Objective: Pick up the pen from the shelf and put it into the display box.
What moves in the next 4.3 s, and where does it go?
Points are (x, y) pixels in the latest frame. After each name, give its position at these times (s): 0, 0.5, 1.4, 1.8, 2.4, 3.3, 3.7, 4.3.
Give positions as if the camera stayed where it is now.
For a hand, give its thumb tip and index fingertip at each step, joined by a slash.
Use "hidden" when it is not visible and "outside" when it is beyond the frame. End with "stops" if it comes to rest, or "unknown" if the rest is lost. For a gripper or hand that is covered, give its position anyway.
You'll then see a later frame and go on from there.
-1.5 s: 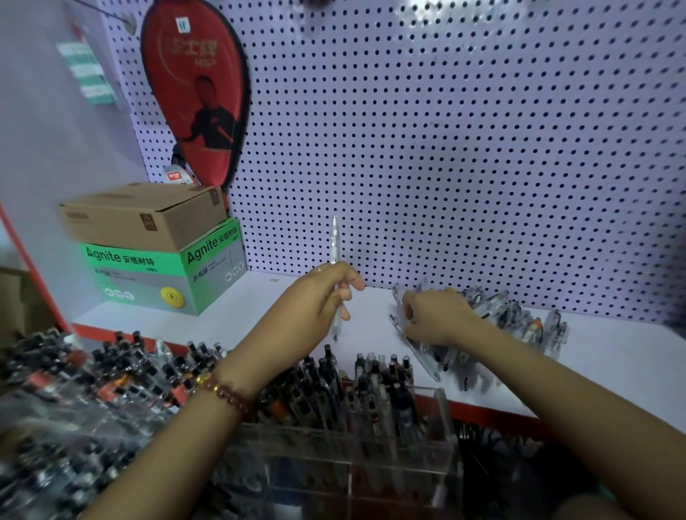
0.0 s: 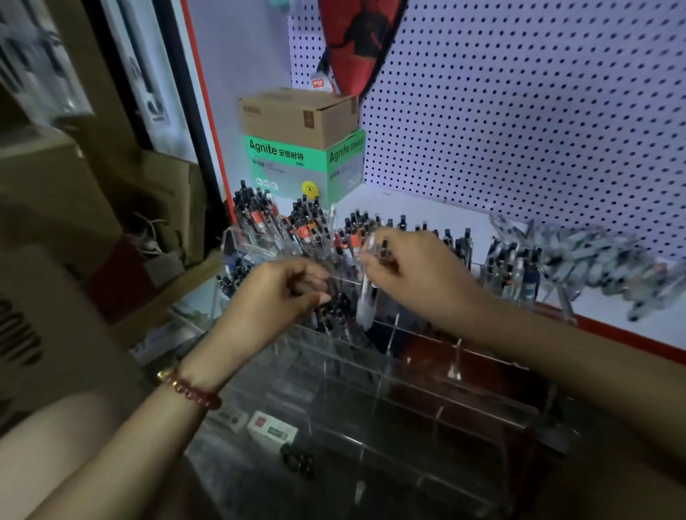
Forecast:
white pen: (367, 284) (363, 293) (357, 319) hidden hidden hidden hidden hidden
clear pen with black clicker: (375, 282) (371, 299) (361, 320) hidden hidden hidden hidden hidden
clear pen with black clicker: hidden hidden hidden hidden hidden (521, 248) (493, 184) (469, 179)
left hand: (327, 301)/(333, 282) (339, 326)/(340, 293) (337, 320)/(347, 305) (361, 332)/(356, 293) (411, 224)/(400, 218) (489, 189)/(498, 188) (505, 185)/(521, 171) (477, 178)/(490, 177)
right hand: (360, 250)/(366, 263) (361, 292)/(367, 300) (355, 319)/(356, 322) (375, 326)/(364, 315) (455, 199)/(444, 212) (532, 267)/(572, 264) (511, 208)/(508, 226) (497, 235)/(514, 230)

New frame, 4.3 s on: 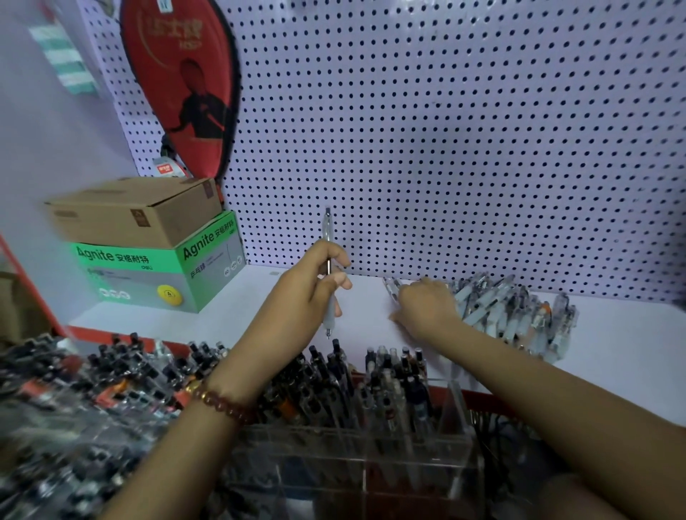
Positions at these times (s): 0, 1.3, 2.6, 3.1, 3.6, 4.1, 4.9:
clear pen with black clicker: (328, 272) (197, 332) (220, 512) (221, 513) (229, 507) hidden hidden
clear pen with black clicker: (396, 293) (206, 352) (235, 504) (235, 505) (241, 498) hidden hidden
left hand: (338, 269)/(349, 267) (211, 381)/(189, 312) outside/(191, 469) (225, 509)/(212, 474) (215, 502)/(219, 494) (186, 473)/(196, 474) (215, 513)/(200, 470)
right hand: (390, 306)/(407, 296) (175, 357)/(190, 332) outside/(229, 489) (212, 508)/(221, 464) (218, 492)/(237, 473) (233, 519)/(208, 474) (250, 512)/(230, 488)

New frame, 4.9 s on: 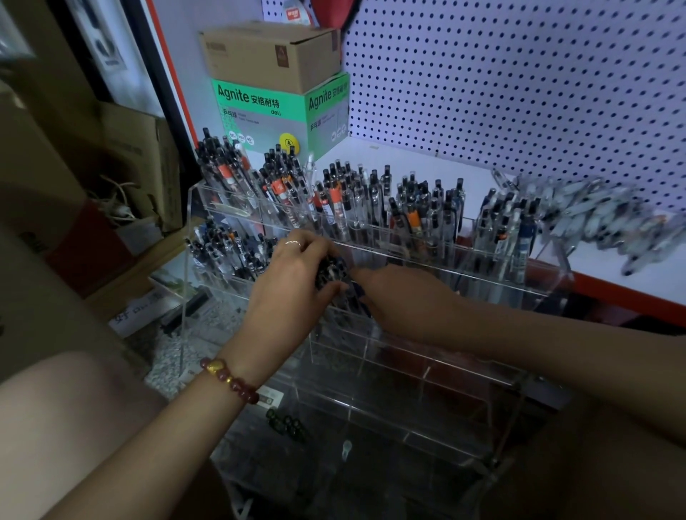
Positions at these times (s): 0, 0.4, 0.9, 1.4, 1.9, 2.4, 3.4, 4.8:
clear pen with black clicker: hidden hidden hidden (524, 187) (548, 117) (460, 75) (472, 83) (417, 45)
clear pen with black clicker: hidden hidden hidden hidden hidden hidden (509, 184) (437, 49)
left hand: (343, 283)/(335, 253) (340, 247)/(336, 239) (466, 97)/(470, 92) (484, 133)/(494, 115) (493, 133)/(512, 109) (468, 95)/(491, 97) (458, 109)/(482, 96) (438, 77)/(431, 86)
right hand: (366, 290)/(349, 276) (368, 247)/(367, 263) (580, 93)/(556, 108) (517, 188)/(527, 176) (601, 87)/(577, 106) (499, 147)/(492, 161) (503, 192)/(526, 197) (410, 151)/(403, 148)

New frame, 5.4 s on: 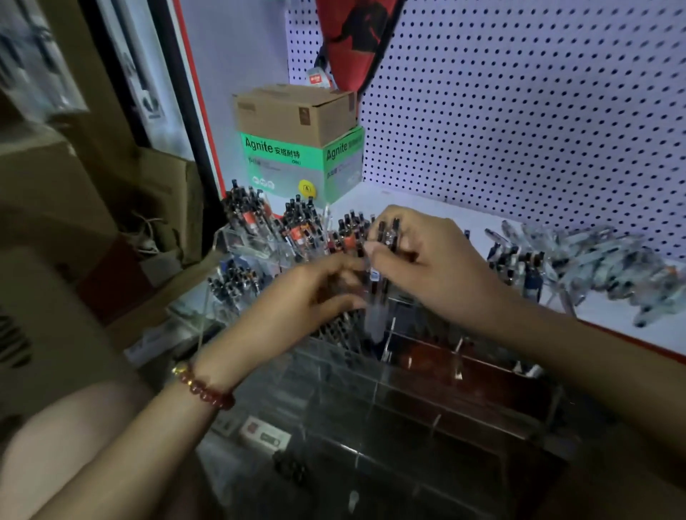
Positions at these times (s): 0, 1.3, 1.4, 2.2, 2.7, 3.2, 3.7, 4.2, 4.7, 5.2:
clear pen with black clicker: (375, 277) (370, 314) (368, 313) (380, 316) (372, 319) hidden hidden hidden hidden hidden
clear pen with black clicker: (387, 277) (380, 314) (377, 314) (389, 318) (380, 321) hidden hidden hidden hidden hidden
left hand: (365, 301)/(369, 277) (348, 338)/(348, 310) (349, 339)/(348, 306) (367, 317)/(349, 320) (365, 321)/(353, 318) (367, 307)/(354, 311) (362, 306)/(350, 282) (360, 328)/(364, 300) (369, 327)/(367, 314) (486, 186)/(485, 197)
right hand: (363, 240)/(371, 245) (366, 314)/(368, 309) (363, 316)/(367, 311) (367, 315)/(381, 311) (356, 322)/(366, 305) (359, 331)/(369, 301) (394, 330)/(384, 285) (390, 343)/(355, 302) (405, 329)/(396, 338) (573, 194)/(557, 197)

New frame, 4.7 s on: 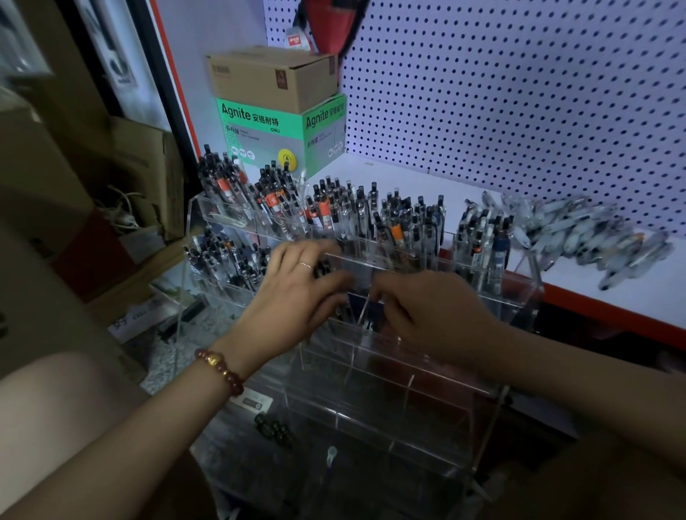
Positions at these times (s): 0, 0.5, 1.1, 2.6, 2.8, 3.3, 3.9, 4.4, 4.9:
clear pen with black clicker: hidden hidden (491, 198) (468, 117) (481, 102) (411, 113) (361, 237) (356, 277) (361, 277)
clear pen with black clicker: hidden hidden (502, 187) (513, 126) (505, 94) (434, 114) (372, 238) (368, 277) (373, 276)
left hand: (344, 291)/(343, 280) (456, 146)/(456, 158) (480, 161)/(486, 169) (473, 127)/(480, 95) (482, 112)/(497, 85) (395, 144)/(415, 114) (319, 266)/(316, 251) (347, 303)/(339, 268) (349, 296)/(344, 279)
right hand: (377, 291)/(370, 300) (546, 158)/(530, 161) (513, 206)/(524, 206) (508, 128)/(507, 145) (490, 105)/(495, 112) (411, 101)/(411, 148) (350, 214)/(364, 245) (342, 269)/(359, 282) (345, 271)/(360, 271)

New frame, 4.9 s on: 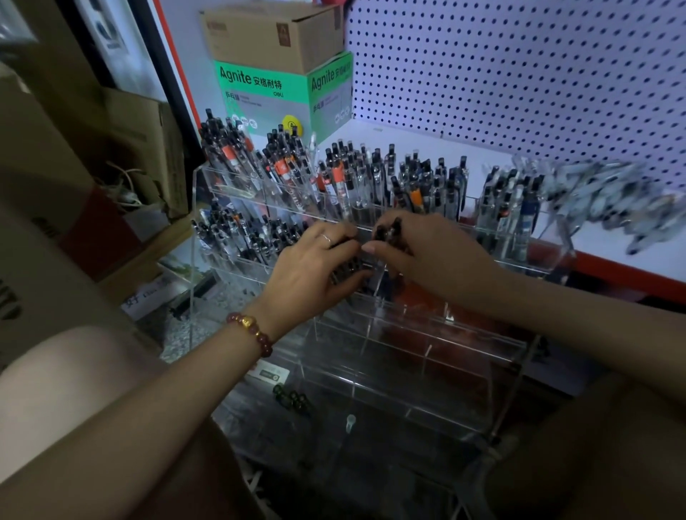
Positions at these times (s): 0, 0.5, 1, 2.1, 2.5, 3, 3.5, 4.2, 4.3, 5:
clear pen with black clicker: (379, 247) (369, 252) (367, 270) (341, 258) hidden hidden hidden hidden hidden hidden
clear pen with black clicker: (392, 244) (379, 249) (376, 271) (348, 261) hidden hidden hidden hidden hidden hidden
white pen: (507, 177) (507, 177) (507, 177) (507, 177) (507, 177) (507, 177) (507, 177) (502, 172) (509, 155) (514, 77)
left hand: (366, 267)/(359, 250) (357, 254)/(353, 252) (359, 259)/(351, 248) (318, 238)/(330, 228) (354, 271)/(351, 236) (363, 262)/(358, 249) (441, 123)/(451, 114) (486, 128)/(495, 143) (484, 128)/(493, 141) (483, 109)/(475, 133)
right hand: (362, 240)/(378, 241) (349, 246)/(367, 242) (367, 259)/(369, 253) (343, 272)/(358, 268) (383, 249)/(366, 245) (398, 229)/(384, 234) (548, 98)/(537, 102) (494, 180)/(523, 179) (500, 168)/(520, 178) (522, 170)/(538, 172)

